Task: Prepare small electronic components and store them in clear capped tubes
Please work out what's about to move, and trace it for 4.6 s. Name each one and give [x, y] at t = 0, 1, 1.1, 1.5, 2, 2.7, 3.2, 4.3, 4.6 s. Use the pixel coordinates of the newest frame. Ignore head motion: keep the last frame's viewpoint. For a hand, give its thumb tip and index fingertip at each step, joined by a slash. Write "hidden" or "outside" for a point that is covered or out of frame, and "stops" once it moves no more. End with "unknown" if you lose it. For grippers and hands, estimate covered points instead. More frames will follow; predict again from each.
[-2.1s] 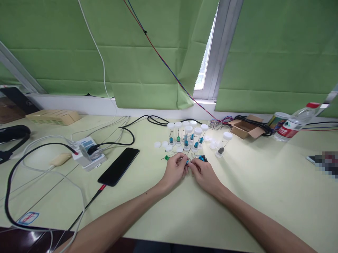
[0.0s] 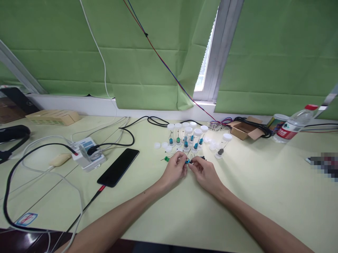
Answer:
right hand: [190, 164]/[191, 167] [191, 161]/[192, 169] [191, 159]/[196, 172] [189, 164]/[190, 162] [191, 160]/[194, 173] [191, 160]/[192, 171] [191, 160]/[194, 173] [188, 164]/[190, 164] [190, 161]/[193, 172]

